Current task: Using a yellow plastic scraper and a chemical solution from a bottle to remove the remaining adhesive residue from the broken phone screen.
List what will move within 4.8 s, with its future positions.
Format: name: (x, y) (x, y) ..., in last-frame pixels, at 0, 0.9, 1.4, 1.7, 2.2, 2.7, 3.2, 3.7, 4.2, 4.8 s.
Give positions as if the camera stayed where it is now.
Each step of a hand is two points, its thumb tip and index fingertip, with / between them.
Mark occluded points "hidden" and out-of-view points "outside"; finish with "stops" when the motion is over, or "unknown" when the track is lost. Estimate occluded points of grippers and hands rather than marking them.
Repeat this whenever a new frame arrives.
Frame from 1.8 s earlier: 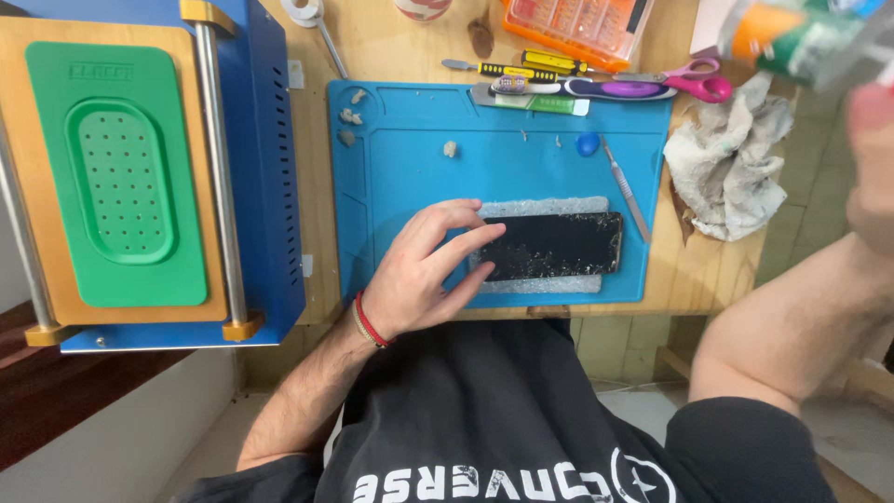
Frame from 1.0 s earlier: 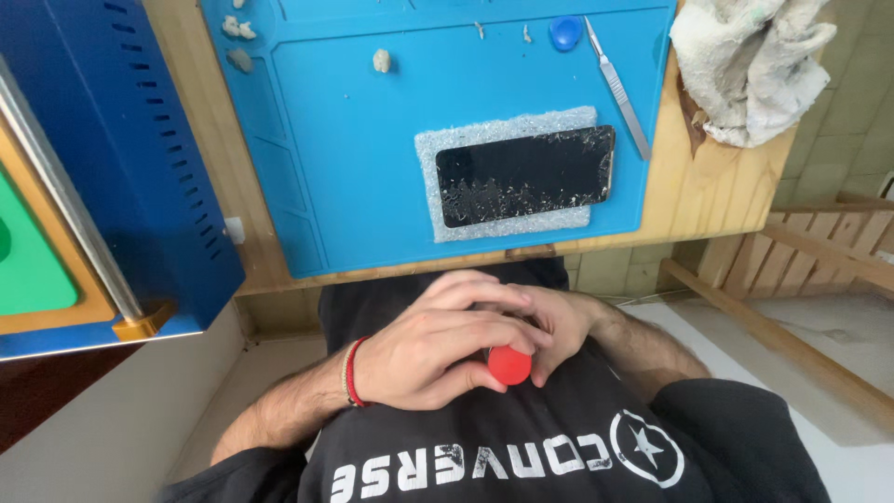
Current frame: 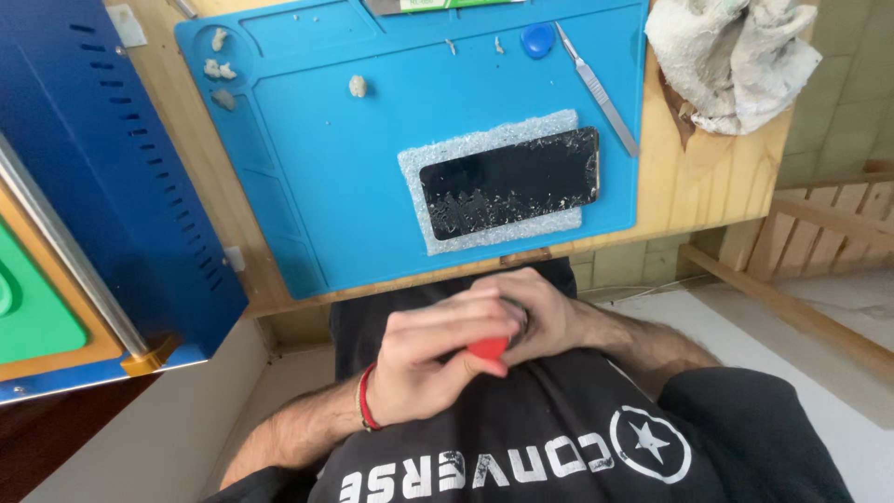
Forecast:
clear solvent bottle with green and orange label: (511, 319) (531, 312) (518, 297) (573, 252) (560, 244) (564, 238) (521, 242) (575, 232) (598, 231) (602, 234)
red bottle cap: (487, 347) (509, 317) (373, 273) (374, 233) hidden hidden hidden hidden hidden (390, 210)
left hand: (507, 370)/(510, 329) (494, 334)/(522, 284) (409, 285)/(398, 265) (406, 204)/(398, 214) (471, 238)/(423, 149) (469, 233)/(423, 151) (464, 232)/(423, 151) (468, 231)/(423, 149) (467, 233)/(423, 151) (441, 237)/(402, 142)
right hand: (488, 373)/(471, 313) (490, 353)/(483, 281) (490, 321)/(497, 265) (537, 259)/(569, 206) (533, 255)/(575, 222) (534, 250)/(583, 217) (496, 253)/(539, 212) (539, 248)/(590, 211) (558, 246)/(614, 216) (588, 259)/(618, 212)

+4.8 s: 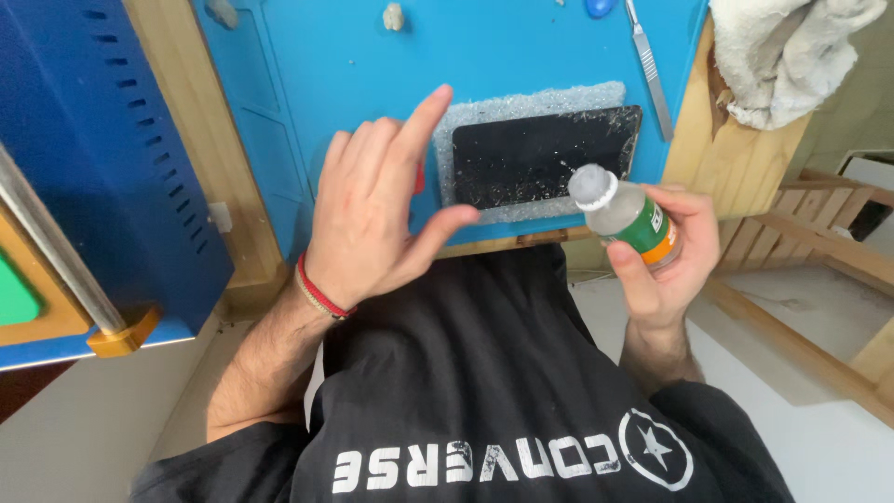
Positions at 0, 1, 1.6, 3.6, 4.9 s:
clear solvent bottle with green and orange label: (629, 219) (530, 288) (524, 322) hidden hidden
red bottle cap: (418, 176) (514, 324) (512, 335) hidden hidden
left hand: (473, 211)/(439, 97) (544, 337)/(548, 313) (508, 403)/(533, 334) (499, 224)/(485, 116) (482, 203)/(477, 117)
right hand: (614, 244)/(645, 197) (526, 319)/(544, 274) (516, 345)/(529, 290) unknown

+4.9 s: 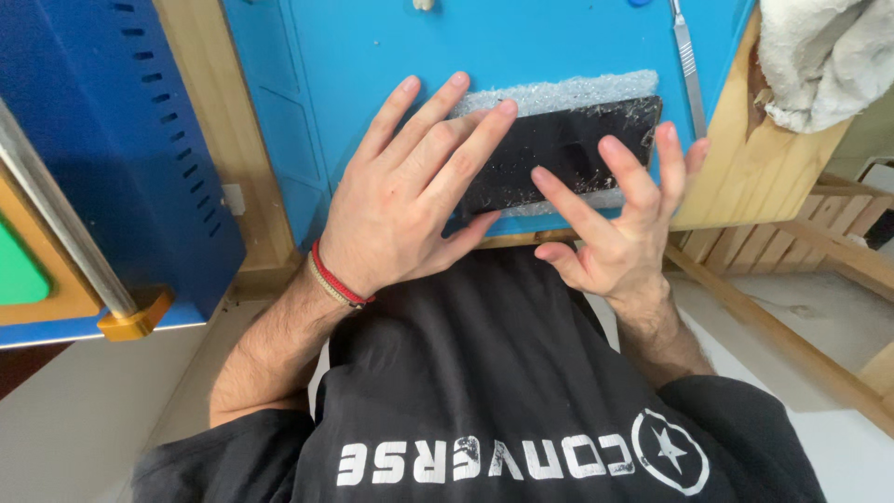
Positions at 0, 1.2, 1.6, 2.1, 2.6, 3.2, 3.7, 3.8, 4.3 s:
left hand: (504, 200)/(506, 110) (498, 203)/(507, 112) (501, 202)/(511, 117) (504, 205)/(507, 131) stops
right hand: (541, 260)/(531, 180) (519, 282)/(493, 184) (564, 281)/(539, 182) (601, 267)/(575, 174) (610, 232)/(594, 129) (611, 233)/(598, 134) (621, 229)/(607, 126) (614, 227)/(605, 122) (639, 204)/(654, 91)

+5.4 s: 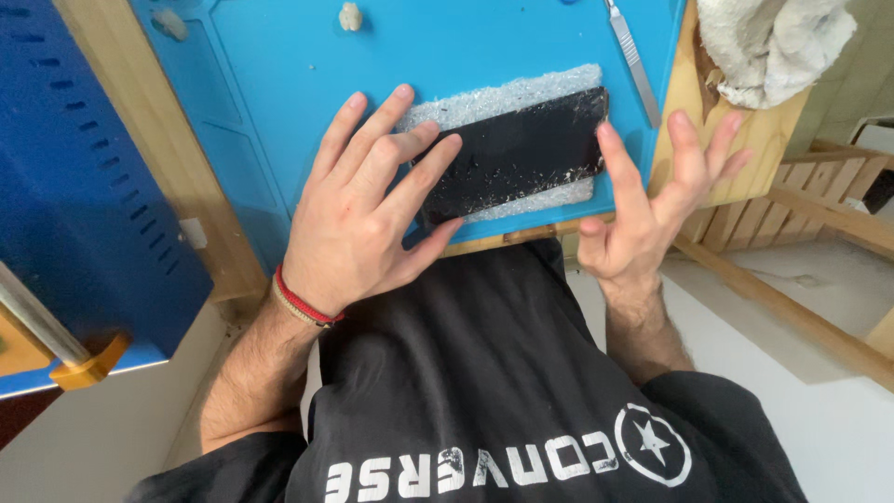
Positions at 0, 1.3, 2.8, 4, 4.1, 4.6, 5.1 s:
metal scalpel: (633, 59) (633, 59) (633, 59) (633, 59) (633, 59) (634, 54) (697, 90)
left hand: (463, 210)/(455, 141) (484, 214)/(493, 216) (438, 204)/(448, 210) (529, 176)/(539, 176) (529, 175)/(540, 177) (543, 172)/(535, 114) (525, 168)/(504, 111)
right hand: (594, 233)/(597, 134) (555, 248)/(530, 231) (511, 264)/(507, 256) (739, 52)/(777, 5) (743, 39)/(755, 24) (637, 68)/(663, 63) (709, 105)/(703, 95)

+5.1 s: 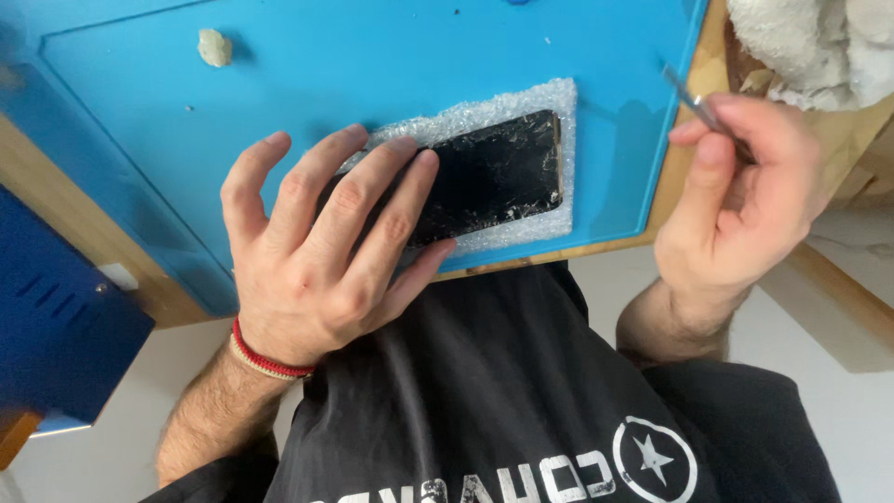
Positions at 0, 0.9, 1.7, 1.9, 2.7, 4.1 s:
metal scalpel: (707, 115) (627, 184) (633, 182) (628, 185) (631, 186) (634, 176)
right hand: (720, 138)/(718, 116) (621, 178)/(636, 164) (627, 172)/(641, 164) (622, 174)/(636, 167) (626, 173)/(642, 171) (633, 170)/(651, 162)

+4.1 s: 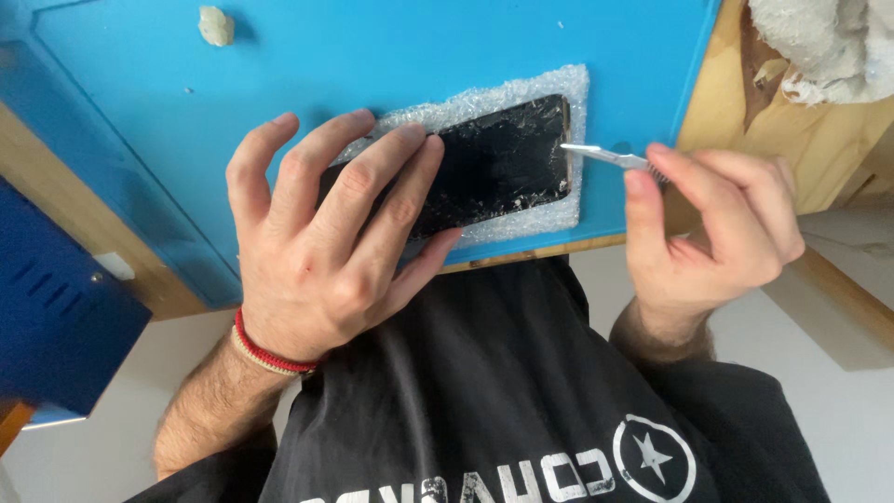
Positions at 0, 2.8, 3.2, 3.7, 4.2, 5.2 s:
clear solvent bottle with green and orange label: hidden outside (490, 395) (496, 370) (483, 381) (415, 352)
red bottle cap: hidden outside (506, 442) (412, 485) (427, 425) (344, 414)
metal scalpel: (640, 165) (657, 119) stops
left hand: (462, 217)/(433, 141) (315, 224)/(293, 199) outside/(433, 423) outside/(453, 467) (473, 454)/(482, 391) (426, 445)/(344, 400)
right hand: (639, 159)/(656, 151) outside (477, 434)/(473, 370) (456, 424)/(456, 369) (444, 389)/(450, 333) (390, 372)/(393, 310)

